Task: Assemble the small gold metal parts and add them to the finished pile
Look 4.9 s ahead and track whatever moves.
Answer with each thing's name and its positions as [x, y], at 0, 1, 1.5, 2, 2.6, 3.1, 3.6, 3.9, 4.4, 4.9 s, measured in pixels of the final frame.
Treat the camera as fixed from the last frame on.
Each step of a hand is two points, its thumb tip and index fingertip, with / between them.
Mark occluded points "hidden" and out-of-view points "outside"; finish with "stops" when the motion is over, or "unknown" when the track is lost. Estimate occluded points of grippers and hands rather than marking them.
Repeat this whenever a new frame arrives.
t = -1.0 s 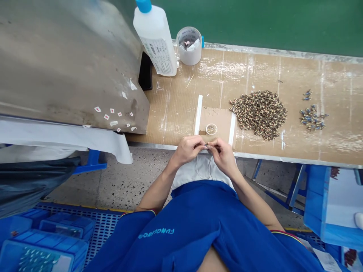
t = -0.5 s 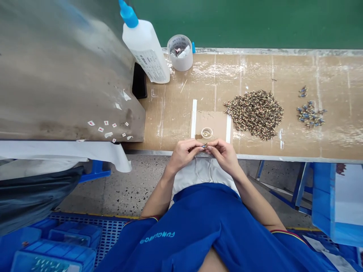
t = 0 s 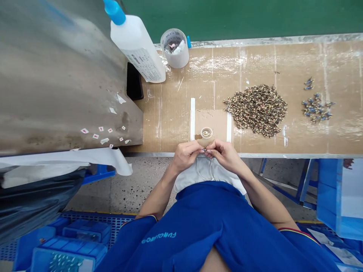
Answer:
thin wooden glue pick: [207, 133] [207, 133] [207, 133] [207, 133] [207, 133] [208, 133] [207, 133] [218, 135] [209, 143] [208, 143]
small blue and gold piece: [205, 150] [302, 124] hidden hidden hidden hidden hidden hidden hidden hidden
small blue and gold piece: hidden hidden hidden hidden [188, 154] [200, 149] [200, 148] [203, 147] stops
right hand: [205, 150]/[206, 153] [301, 126]/[299, 127] [338, 113]/[326, 117] [337, 114]/[335, 120] [256, 134]/[255, 131] [211, 134]/[209, 136] [209, 132]/[207, 135] [225, 133]/[221, 134] [216, 140]/[213, 141] [213, 142]/[211, 142]

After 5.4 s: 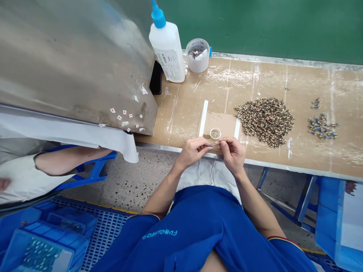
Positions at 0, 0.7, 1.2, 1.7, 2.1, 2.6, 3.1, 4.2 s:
thin wooden glue pick: [216, 144] [217, 133] [224, 132] [217, 143] [217, 143] [216, 144] [216, 133] [216, 134]
right hand: [222, 142]/[219, 142] [221, 131]/[215, 133] [229, 131]/[224, 132] [226, 140]/[222, 141] [223, 142]/[219, 142] [221, 143]/[217, 144] [221, 136]/[218, 130] [252, 136]/[249, 136]

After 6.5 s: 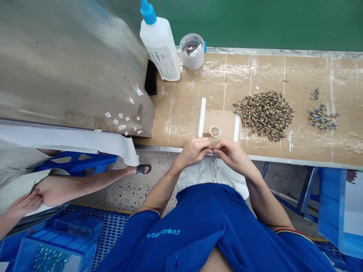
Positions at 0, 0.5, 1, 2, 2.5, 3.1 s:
small blue and gold piece: [210, 150] [212, 146] [211, 148] [212, 144] [213, 143] [212, 148]
small gold metal cap: [212, 150] [214, 145] [213, 147] [214, 144] [215, 143] [213, 147]
right hand: [214, 150]/[214, 154] [214, 147]/[214, 148] [213, 149]/[214, 151] [213, 145]/[214, 147] [215, 145]/[214, 146] [214, 148]/[213, 151]

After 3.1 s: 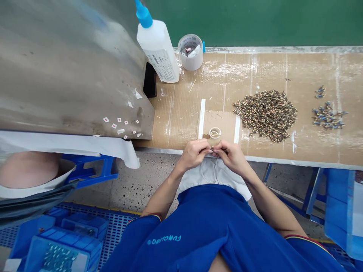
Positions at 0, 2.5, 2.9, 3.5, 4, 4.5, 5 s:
small blue and gold piece: hidden [116, 170] [190, 137] [211, 137] [204, 138] [204, 139] [208, 142]
left hand: [211, 149]/[208, 155] [112, 166]/[123, 167] [188, 136]/[192, 138] [206, 138]/[209, 140] [203, 140]/[202, 138] [204, 140]/[204, 139] [207, 143]/[208, 142]
right hand: [214, 149]/[213, 153] [327, 120]/[330, 125] [331, 123]/[333, 126] [232, 139]/[230, 133] [212, 131]/[212, 127] [209, 127]/[207, 128] [221, 128]/[217, 131]

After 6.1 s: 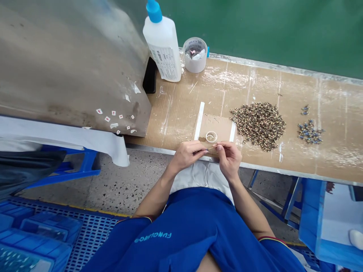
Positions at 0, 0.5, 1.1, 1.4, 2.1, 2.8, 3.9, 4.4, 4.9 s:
thin wooden glue pick: [212, 148] [212, 137] stops
small blue and gold piece: [206, 150] [204, 150] [205, 149] [205, 148] [211, 153] [211, 153] [312, 135] hidden hidden
small gold metal cap: hidden hidden [240, 142] [244, 144] [221, 148] [212, 152] hidden hidden hidden
right hand: [219, 146]/[215, 146] [220, 135]/[218, 131] [244, 144]/[238, 145] [246, 145]/[246, 144] [220, 150]/[221, 150] [212, 153]/[213, 156] [312, 132]/[315, 138] [328, 146]/[320, 153] [327, 145]/[320, 154]

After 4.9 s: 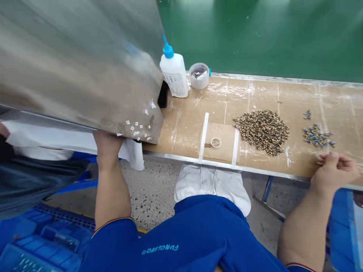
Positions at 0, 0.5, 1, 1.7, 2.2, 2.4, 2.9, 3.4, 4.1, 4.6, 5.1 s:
thin wooden glue pick: [216, 142] [216, 142] [216, 142] [216, 142] [215, 142] [216, 141] [221, 144] [214, 152] [218, 149] [216, 142] [216, 142]
small blue and gold piece: hidden [131, 164] [202, 150] [203, 150] [207, 152] stops
left hand: [128, 113]/[109, 101] [133, 156]/[124, 160] [203, 149]/[204, 148] [203, 150]/[202, 150] [206, 153]/[206, 152] [207, 153]/[207, 153] [210, 154]/[210, 156] [211, 154]/[210, 157] [209, 154]/[210, 156] stops
right hand: [334, 147]/[330, 157] [335, 149]/[332, 158] [333, 153]/[333, 157] [262, 146]/[262, 146] [216, 141]/[215, 143] [217, 138]/[216, 142] [224, 141]/[221, 144] [218, 150]/[216, 152] [221, 146]/[218, 149] [243, 142]/[239, 140] [247, 145]/[245, 146]

